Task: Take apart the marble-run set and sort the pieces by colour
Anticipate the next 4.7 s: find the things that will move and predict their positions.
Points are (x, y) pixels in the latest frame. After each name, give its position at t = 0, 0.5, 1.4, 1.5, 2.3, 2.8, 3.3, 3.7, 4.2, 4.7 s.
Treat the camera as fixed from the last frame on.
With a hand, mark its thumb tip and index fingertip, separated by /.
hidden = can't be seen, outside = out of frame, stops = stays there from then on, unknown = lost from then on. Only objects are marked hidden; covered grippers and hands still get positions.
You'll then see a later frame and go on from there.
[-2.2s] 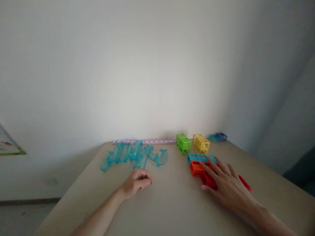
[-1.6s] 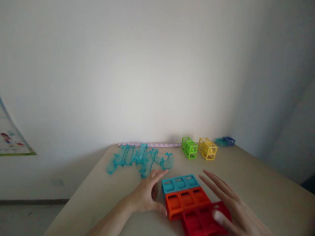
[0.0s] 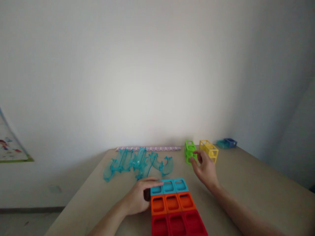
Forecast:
blue, orange and red cube block: (173, 204) (171, 205) (172, 207) (172, 207) (168, 209) stops
green cube block: (190, 152) (190, 153) (201, 151) (202, 154) (159, 180) (158, 180) (144, 164) (143, 165) (136, 159) (140, 155)
yellow cube block: (209, 151) (209, 151) (207, 145) (209, 146) (160, 160) (168, 162) (174, 169) (170, 173) (158, 177) (143, 175)
left hand: (161, 202)/(166, 186) (157, 202)/(165, 189) (158, 204)/(164, 189) (154, 203)/(164, 188) (157, 192)/(150, 166) (152, 189)/(151, 165) (141, 168)/(137, 161) (145, 172)/(128, 154) (145, 169)/(124, 155) (136, 167)/(131, 153)
right hand: (191, 158)/(193, 155) (179, 175)/(178, 176) (198, 152)/(211, 143) (198, 152)/(217, 144) (161, 204)/(167, 164) (180, 171)/(178, 165) (181, 163)/(183, 156) (176, 163)/(179, 159) (165, 176)/(166, 162) (174, 169)/(170, 161)

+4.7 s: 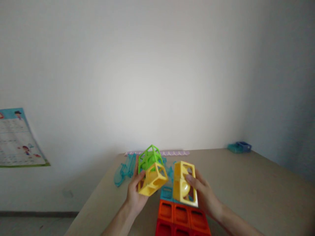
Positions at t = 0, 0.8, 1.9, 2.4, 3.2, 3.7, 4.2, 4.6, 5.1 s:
blue, orange and red cube block: (182, 216) (182, 216) (182, 216) (182, 216) (182, 216) (174, 203) (179, 209) stops
green cube block: (150, 159) (171, 193) (168, 194) (156, 185) (151, 174) (152, 176) (154, 179) (159, 193) (151, 179)
yellow cube block: (154, 180) (157, 220) (159, 222) (148, 213) (144, 198) (148, 199) (151, 202) (147, 216) (145, 201)
yellow and green cube pair: hidden hidden hidden (191, 169) (198, 196) (205, 224) (216, 232) (211, 202) (219, 196)
left hand: (146, 171)/(140, 158) (156, 200)/(165, 171) (157, 204)/(162, 167) (144, 189)/(151, 164) (139, 181)/(147, 164) (144, 180)/(148, 161) (149, 181)/(150, 162) (150, 192)/(156, 166) (145, 181)/(149, 161)

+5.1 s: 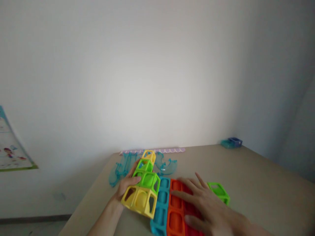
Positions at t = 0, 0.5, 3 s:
blue, orange and red cube block: (176, 206) (175, 208) (213, 235)
green cube block: (146, 178) (141, 177) (93, 231)
yellow cube block: (140, 201) (135, 198) outside
yellow and green cube pair: (217, 193) (217, 193) (205, 195)
left hand: (141, 180)/(144, 160) (137, 177)/(139, 156) (191, 194)/(196, 192)
right hand: (189, 223)/(171, 190) (183, 235)/(166, 200) outside

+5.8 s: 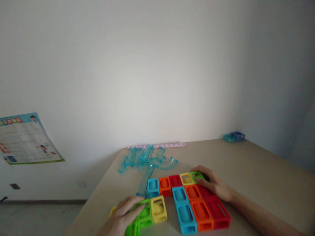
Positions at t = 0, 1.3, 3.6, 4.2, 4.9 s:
green cube block: (136, 218) (127, 203) (123, 203) (123, 202) (137, 193)
yellow cube block: (114, 212) (107, 208) (109, 213) (108, 203) (122, 193)
left hand: (133, 235)/(148, 208) (135, 196)/(136, 192) (160, 216)/(174, 211) (129, 203)/(116, 194) (141, 199)/(133, 191)
right hand: (196, 177)/(192, 175) (172, 194)/(158, 186) (169, 188)/(158, 186) (170, 187)/(159, 182) (169, 185)/(161, 179)

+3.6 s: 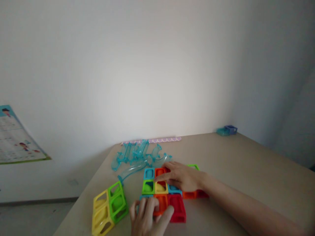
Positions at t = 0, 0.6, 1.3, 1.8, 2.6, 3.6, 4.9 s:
green cube block: (118, 201) (117, 199) (132, 191) (113, 191) (109, 191) (112, 194) (137, 156)
yellow cube block: (102, 214) (101, 202) (115, 192) (101, 206) (93, 199) (97, 206) (141, 171)
left hand: (157, 211)/(171, 206) (124, 200)/(109, 192) (137, 196)/(128, 189) (110, 194)/(104, 193) (112, 191)/(103, 191) (108, 201)/(101, 197) (135, 160)/(143, 159)
right hand: (166, 182)/(155, 181) (167, 182)/(156, 178) (167, 180)/(158, 174) (167, 179)/(161, 177) (166, 178)/(161, 176) (149, 140)/(150, 139) (190, 192)/(183, 177)

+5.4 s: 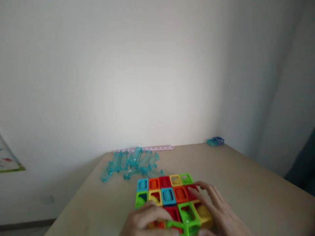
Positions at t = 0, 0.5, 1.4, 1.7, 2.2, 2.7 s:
yellow cube block: (157, 226) (171, 230) hidden hidden hidden hidden
clear blue curved track: hidden hidden (162, 164) (158, 160) (154, 167) (154, 167)
left hand: outside outside/(178, 212) (131, 172)/(132, 174) (137, 164)/(138, 161) (142, 167)/(144, 158) (137, 169)/(139, 173)
right hand: (201, 233)/(191, 190) (207, 219)/(193, 187) (161, 164)/(163, 169) (159, 161)/(160, 164) (158, 163)/(157, 157) (171, 155)/(168, 156)

